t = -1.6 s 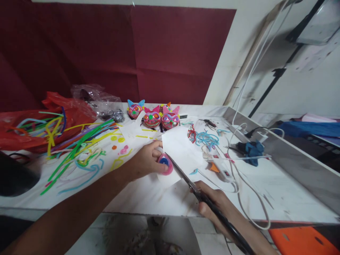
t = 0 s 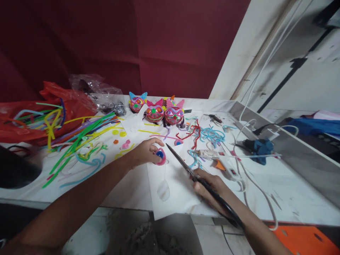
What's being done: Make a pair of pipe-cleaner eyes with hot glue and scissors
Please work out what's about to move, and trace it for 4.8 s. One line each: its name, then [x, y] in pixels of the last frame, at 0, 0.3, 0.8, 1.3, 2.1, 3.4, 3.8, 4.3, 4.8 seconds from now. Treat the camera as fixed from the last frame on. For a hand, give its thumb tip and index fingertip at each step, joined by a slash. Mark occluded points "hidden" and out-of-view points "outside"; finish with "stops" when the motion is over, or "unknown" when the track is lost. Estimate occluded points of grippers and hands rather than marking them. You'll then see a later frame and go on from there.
black-handled scissors: [201, 181] [200, 178] [180, 186] [166, 178] stops
pink and blue pipe-cleaner eye: [160, 157] [155, 151] [147, 140] [143, 138] [148, 140] [149, 140] stops
left hand: [162, 161]/[163, 148] [160, 153]/[157, 145] [145, 138]/[144, 138] [141, 138]/[139, 136] [147, 141]/[147, 139] stops
right hand: [190, 184]/[192, 187] [188, 179]/[192, 177] [179, 190]/[176, 181] [172, 184]/[164, 169] [147, 140]/[152, 146] [186, 143]/[184, 142] [181, 154]/[180, 149] [181, 141]/[173, 143] [180, 141]/[180, 141]

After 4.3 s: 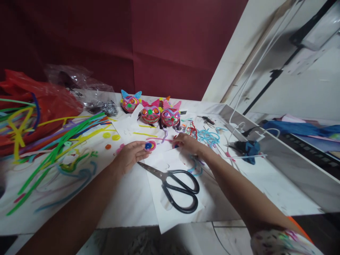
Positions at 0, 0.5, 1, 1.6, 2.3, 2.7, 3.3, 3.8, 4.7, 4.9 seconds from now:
pink and blue pipe-cleaner eye: [150, 146] [150, 147] [150, 145] [151, 147] [145, 145] [146, 146] [146, 148] [150, 152] [150, 156] [150, 156]
pink and blue pipe-cleaner eye: [176, 146] [179, 146] [171, 139] [164, 146] [159, 150] [159, 151] [160, 153] [163, 155] stops
left hand: [147, 147]/[146, 144] [147, 147]/[147, 144] [147, 147]/[146, 144] [147, 147]/[145, 145] [146, 146]/[141, 142] [145, 144]/[142, 142] [146, 143]/[142, 146] [149, 149]/[145, 149] [145, 154]/[146, 155] [145, 153]/[145, 153]
right hand: [180, 144]/[172, 146] [179, 144]/[179, 144] [171, 138]/[174, 132] [166, 148]/[169, 140] [164, 153]/[165, 143] [164, 152]/[165, 145] [163, 153]/[165, 148] [164, 154]/[165, 151] [170, 151]/[167, 150] [173, 147]/[170, 146]

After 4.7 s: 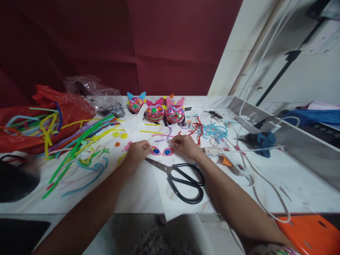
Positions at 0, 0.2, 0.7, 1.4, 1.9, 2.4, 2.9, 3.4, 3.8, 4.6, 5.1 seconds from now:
left hand: [150, 149]/[151, 150] [150, 149]/[150, 149] [150, 155]/[151, 150] [150, 155]/[152, 149] [152, 156]/[154, 150] [152, 156]/[153, 149] [155, 156]/[156, 149] [156, 152]/[154, 146] [151, 140]/[148, 143] [151, 142]/[150, 147] [151, 142]/[150, 147]
right hand: [175, 146]/[171, 145] [177, 142]/[174, 141] [191, 164]/[185, 164] [185, 196]/[178, 193] [183, 199]/[175, 195] [185, 199]/[177, 195] [187, 197]/[180, 195] [190, 187]/[188, 193] [213, 169]/[216, 175] [182, 127]/[179, 127] unknown

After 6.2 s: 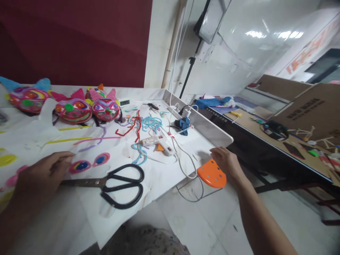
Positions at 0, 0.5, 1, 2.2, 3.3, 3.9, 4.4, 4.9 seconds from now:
left hand: [70, 159]/[73, 158] [39, 159]/[47, 153] [36, 174]/[45, 173] [86, 178]/[87, 184] [78, 175]/[82, 177] [74, 164]/[81, 167] [90, 177]/[90, 178] [93, 178]/[89, 185]

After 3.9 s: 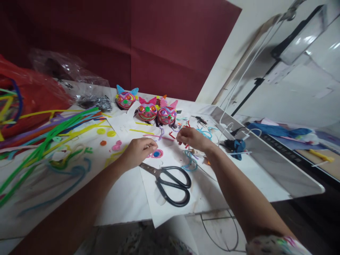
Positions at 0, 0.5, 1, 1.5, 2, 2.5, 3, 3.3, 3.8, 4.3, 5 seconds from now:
left hand: [156, 146]/[156, 150] [171, 159]/[164, 160] [170, 161]/[163, 165] [166, 161]/[165, 162] [163, 160]/[164, 162] [166, 157]/[165, 161] [166, 159]/[164, 165] [169, 160]/[163, 165] [169, 162]/[164, 166] [166, 167]/[168, 168] [169, 172]/[166, 175]
right hand: [178, 138]/[177, 142] [170, 159]/[168, 154] [170, 160]/[168, 156] [168, 162]/[167, 164] [168, 160]/[163, 163] [168, 163]/[163, 162] [169, 162]/[166, 165] [171, 161]/[168, 163] [170, 163]/[169, 165] [169, 163]/[170, 166] [169, 170]/[169, 170]

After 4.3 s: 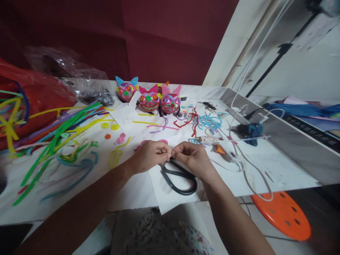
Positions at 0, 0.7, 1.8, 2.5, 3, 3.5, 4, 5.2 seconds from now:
left hand: [169, 157]/[171, 157] [172, 162]/[169, 165] [170, 160]/[167, 164] [170, 158]/[167, 160] [170, 154]/[167, 157] [188, 168]/[180, 169] [193, 188]/[187, 190] [187, 167]/[178, 174]
right hand: [171, 153]/[173, 155] [171, 160]/[172, 160] [175, 154]/[172, 160] [176, 154]/[172, 160] [171, 155]/[171, 157] [185, 167]/[183, 174] [193, 191]/[187, 194] [194, 180]/[188, 168]

